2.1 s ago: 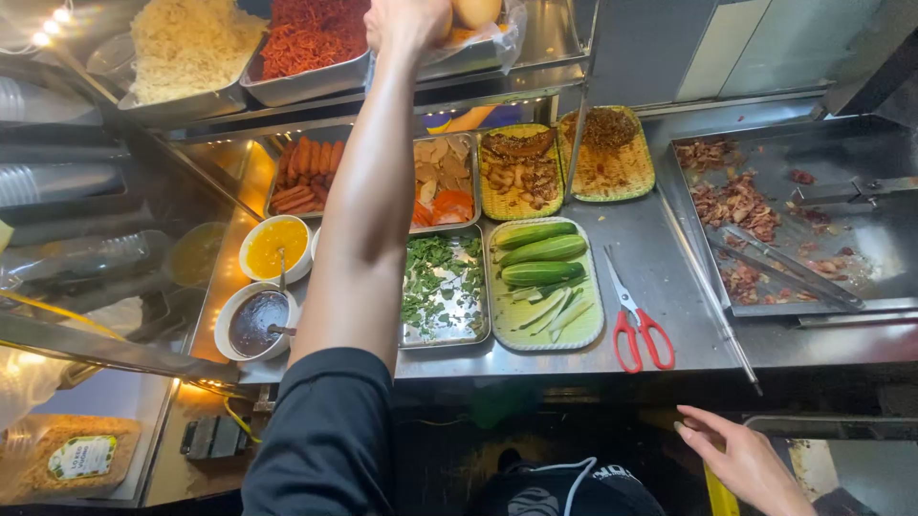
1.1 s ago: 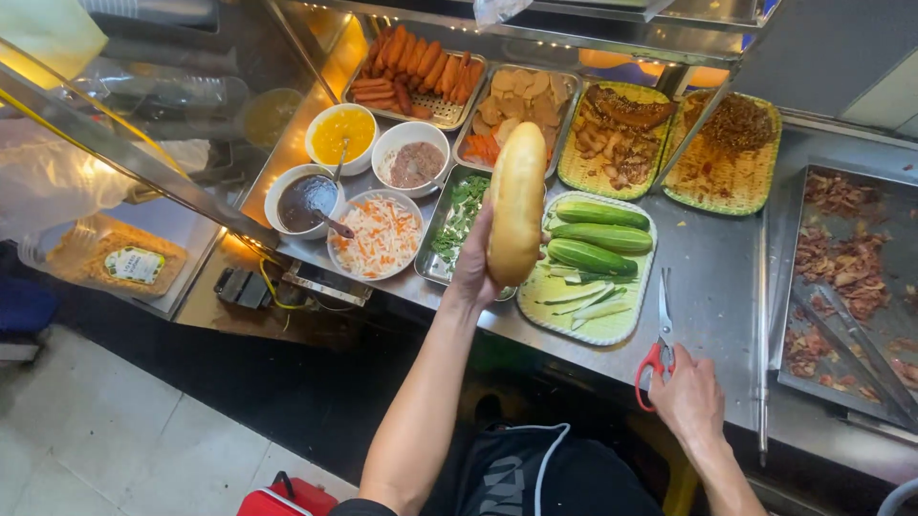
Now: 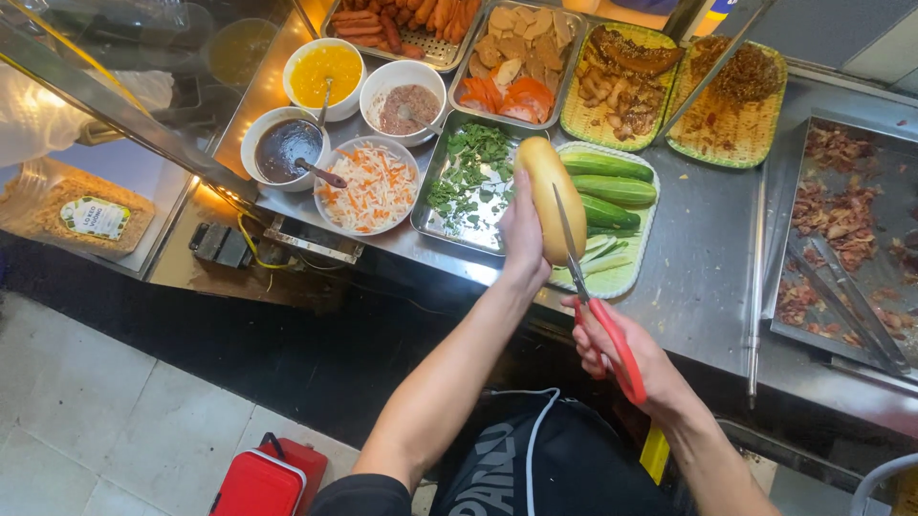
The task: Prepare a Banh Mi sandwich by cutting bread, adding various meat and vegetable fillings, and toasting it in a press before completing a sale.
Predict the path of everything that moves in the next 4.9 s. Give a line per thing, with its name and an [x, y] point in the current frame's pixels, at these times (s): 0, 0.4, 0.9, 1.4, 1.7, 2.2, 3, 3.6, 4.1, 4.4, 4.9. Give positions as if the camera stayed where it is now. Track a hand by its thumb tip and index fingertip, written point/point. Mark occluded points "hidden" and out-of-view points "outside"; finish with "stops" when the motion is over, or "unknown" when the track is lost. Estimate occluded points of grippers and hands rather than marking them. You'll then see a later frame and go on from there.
baguette roll: [552, 198] [531, 193] [545, 223] [515, 240] [563, 257] [562, 265] [583, 258] [521, 224] [546, 219] [669, 341] [697, 409]
red-handled scissors: [585, 301] [574, 296] [577, 277] [675, 302] [692, 296] [677, 314] stops
left hand: [517, 173]/[544, 176] [496, 173]/[527, 179] [525, 211]/[542, 220] [489, 217]/[510, 209] [553, 265]/[560, 232] [555, 320]/[540, 239] [548, 273]/[576, 232] [488, 248]/[483, 185] [521, 273]/[524, 203] [616, 376]/[657, 315] [660, 466]/[674, 382]
right hand: [586, 321]/[562, 305] [575, 311]/[549, 298] [589, 283]/[550, 289] [651, 323]/[683, 315] [653, 326]/[679, 302] [559, 313]/[595, 226] [590, 284]/[601, 241] [545, 266]/[565, 187] [537, 260]/[604, 201] [689, 414]/[714, 378] outside

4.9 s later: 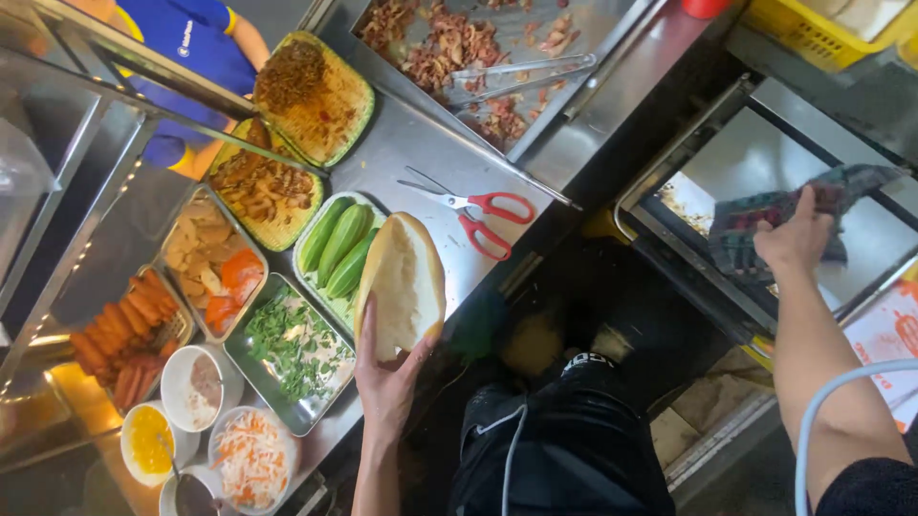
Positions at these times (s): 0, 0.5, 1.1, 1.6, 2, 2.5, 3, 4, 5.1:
baguette roll: [402, 287] [398, 271] [667, 178] [711, 203] [714, 262] [668, 186] [651, 202] outside outside
dark patterned cloth: [782, 226] [545, 248] [508, 136] [508, 136] [508, 136] [508, 136] [508, 136] hidden hidden
long metal butter spoon: [172, 462] [172, 462] [172, 462] [172, 462] [172, 462] [172, 462] [172, 462] [172, 462] [128, 442]
left hand: [431, 341]/[372, 296] [432, 320]/[366, 282] [654, 233]/[645, 176] [680, 246]/[694, 203] [669, 298]/[696, 252] [664, 241]/[644, 190] [649, 261]/[621, 204] outside outside
right hand: [759, 221]/[813, 187] [581, 211]/[557, 202] [610, 262]/[602, 259] [643, 256]/[635, 246] [588, 212]/[578, 200] [613, 323]/[602, 312] [595, 308]/[588, 300] [156, 478]/[146, 479] [102, 448]/[119, 444]

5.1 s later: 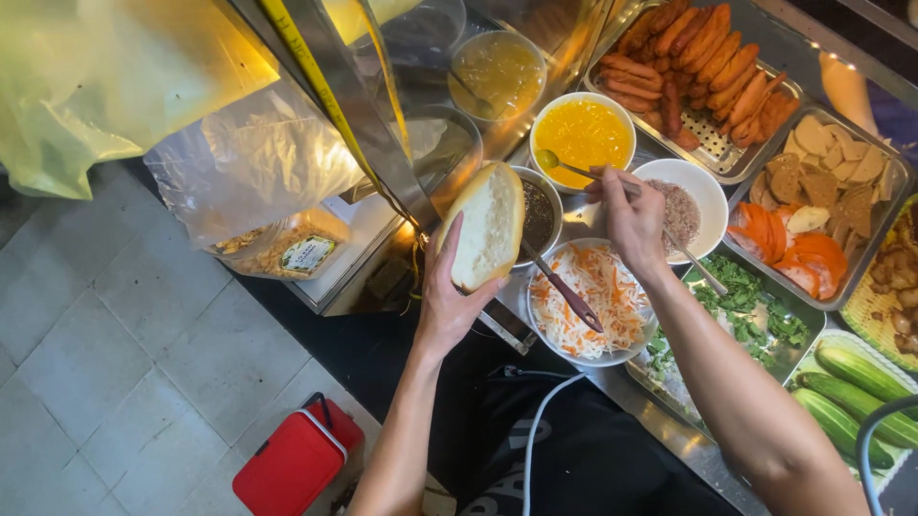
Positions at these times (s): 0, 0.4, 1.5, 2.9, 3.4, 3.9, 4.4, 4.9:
baguette roll: [482, 226] [520, 208] [515, 205] [586, 230] [664, 228] [663, 217] [629, 239] [720, 299]
long metal butter spoon: [585, 172] [594, 199] hidden [568, 155] stops
metal pâté spoon: [694, 264] [694, 264] [694, 264] [689, 256] [729, 236] [749, 258] [754, 227] hidden
left hand: [503, 283]/[460, 212] [539, 269]/[495, 187] [524, 275]/[492, 193] [591, 290]/[560, 212] [661, 297]/[644, 197] [644, 301]/[634, 193] [616, 315]/[606, 214] [686, 373]/[687, 262]
right hand: [608, 173]/[593, 174] [636, 213]/[621, 198] [638, 291]/[621, 280] [705, 267]/[691, 256] [770, 268]/[757, 251] [794, 268]/[768, 260] [804, 239]/[776, 235] [768, 316]/[803, 297]

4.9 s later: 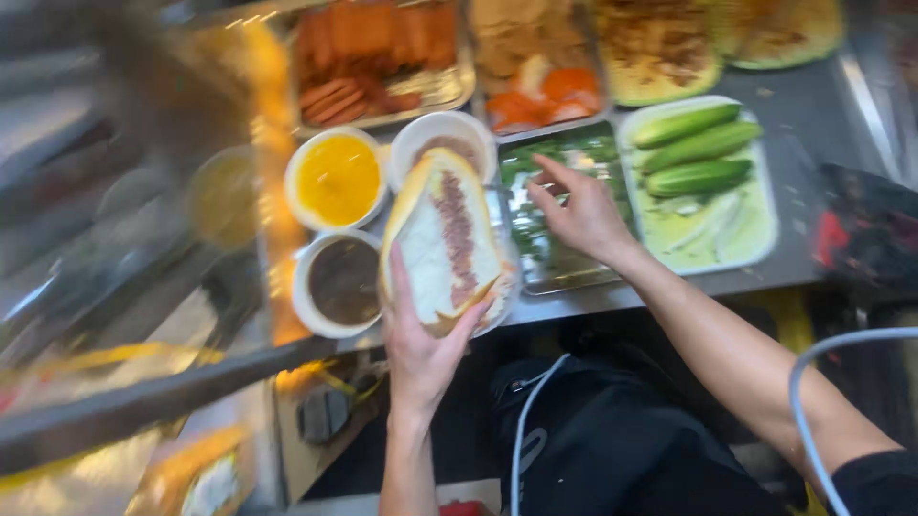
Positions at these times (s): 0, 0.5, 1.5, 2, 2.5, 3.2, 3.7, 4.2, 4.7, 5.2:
baguette roll: [443, 241] [855, 252] [912, 239] [836, 242] outside outside outside [857, 326] [714, 274] [742, 252]
metal tongs: hidden outside outside outside outside outside outside outside [863, 241] [880, 232]
left hand: [483, 308]/[389, 244] [838, 323]/[819, 241] [905, 308]/[873, 225] [844, 306]/[795, 226] outside outside outside [911, 367]/[806, 344] [757, 323]/[669, 289] [779, 309]/[693, 257]
right hand: [531, 191]/[541, 154] outside outside outside outside outside outside outside outside outside

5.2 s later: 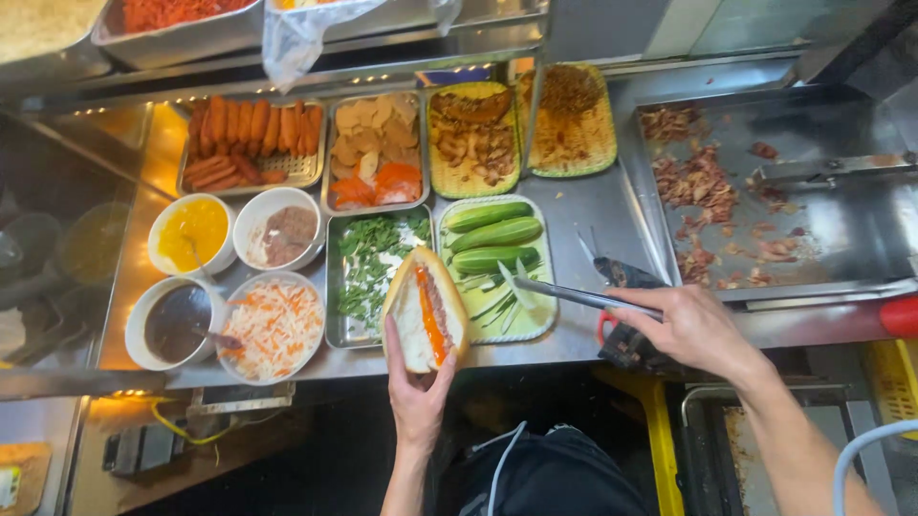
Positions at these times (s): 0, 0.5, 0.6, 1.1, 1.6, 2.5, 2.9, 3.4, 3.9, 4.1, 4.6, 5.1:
baguette roll: [425, 311] [458, 299] [465, 300] [483, 281] [440, 276] [272, 273] [262, 224] [285, 205] [292, 207] [303, 188] [275, 194] [275, 199]
metal tongs: [585, 297] [605, 265] [611, 268] [571, 279] [560, 274] [403, 145] [396, 128] [419, 174] [426, 175] [384, 200] [413, 108] [391, 136]
cucumber strips: [518, 287] [525, 233] [529, 232] [487, 265] [451, 283] [338, 282] [335, 238] [349, 238] [353, 242] [369, 233] [352, 242] [348, 239]
brown pork loaf slice: hidden hidden hidden hidden hidden hidden [333, 138] [303, 188] [308, 192] [321, 171] [292, 176] [289, 182]
orange-rimmed ham slice: hidden hidden hidden hidden hidden hidden hidden hidden [334, 160] [297, 187] [274, 198] [273, 203]
left hand: [453, 358]/[388, 315] [487, 347]/[417, 301] [495, 349]/[425, 302] [519, 326]/[442, 282] [482, 316]/[398, 285] [316, 305]/[236, 281] [305, 254]/[228, 226] [327, 233]/[247, 206] [334, 236]/[256, 210] [348, 220]/[266, 192] [323, 224]/[241, 206] [323, 223]/[240, 207]
right hand: [616, 315]/[614, 292] [655, 298]/[642, 268] [660, 297]/[645, 269] [605, 303]/[603, 278] [586, 299]/[587, 266] [404, 162]/[406, 140] [384, 136]/[392, 121] [412, 186]/[417, 161] [416, 177]/[422, 162] [376, 203]/[381, 181] [407, 120]/[416, 101] [378, 134]/[382, 125]

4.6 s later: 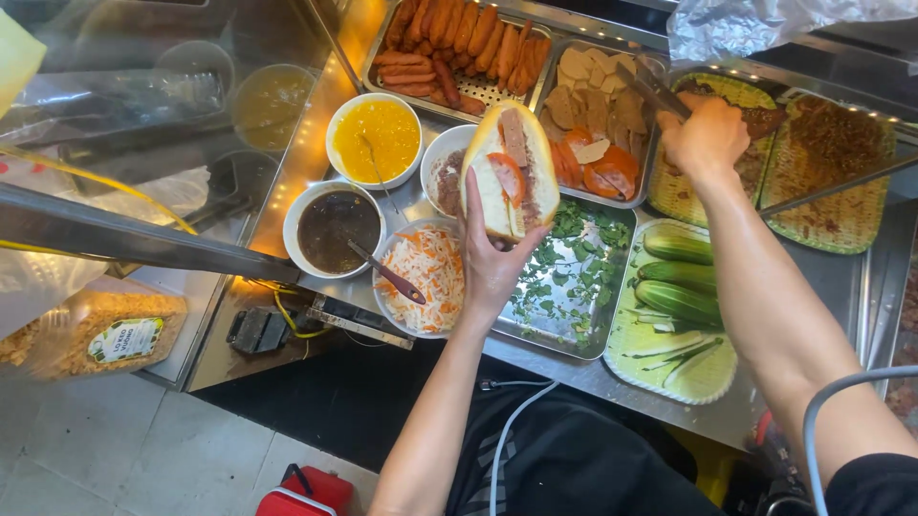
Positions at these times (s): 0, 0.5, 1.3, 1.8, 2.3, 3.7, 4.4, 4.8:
baguette roll: [511, 172] [495, 168] [309, 189] [344, 159] [347, 148] [559, 169] [677, 224] [682, 217]
metal tongs: [654, 89] [641, 137] [469, 113] [475, 112] [420, 137] [736, 196] [778, 201] [748, 268]
brown pork loaf slice: [514, 138] [497, 135] [324, 156] [363, 130] hidden hidden hidden hidden
orange-rimmed ham slice: [506, 176] [491, 171] [304, 186] [338, 156] [339, 142] [553, 159] [676, 214] hidden
pale pork roll slice: hidden [558, 100] [328, 213] [357, 184] [360, 172] [564, 200] [680, 247] [688, 251]
sausage strips: hidden hidden hidden [448, 110] [348, 118] [563, 164] [679, 218] [676, 220]
roast pork pieces: hidden hidden hidden hidden hidden hidden [745, 165] [684, 207]
left hand: [546, 232]/[465, 170] [533, 219]/[453, 160] [365, 233]/[261, 191] [387, 208]/[298, 157] [394, 197]/[300, 141] [580, 241]/[512, 149] [698, 283]/[631, 204] [699, 281]/[639, 201]
right hand: [662, 117]/[683, 96] [675, 161]/[674, 141] [494, 126]/[498, 104] [503, 131]/[506, 110] [452, 159]/[458, 139] [737, 230]/[761, 206] [784, 233]/[794, 213] [774, 303]/[771, 282]

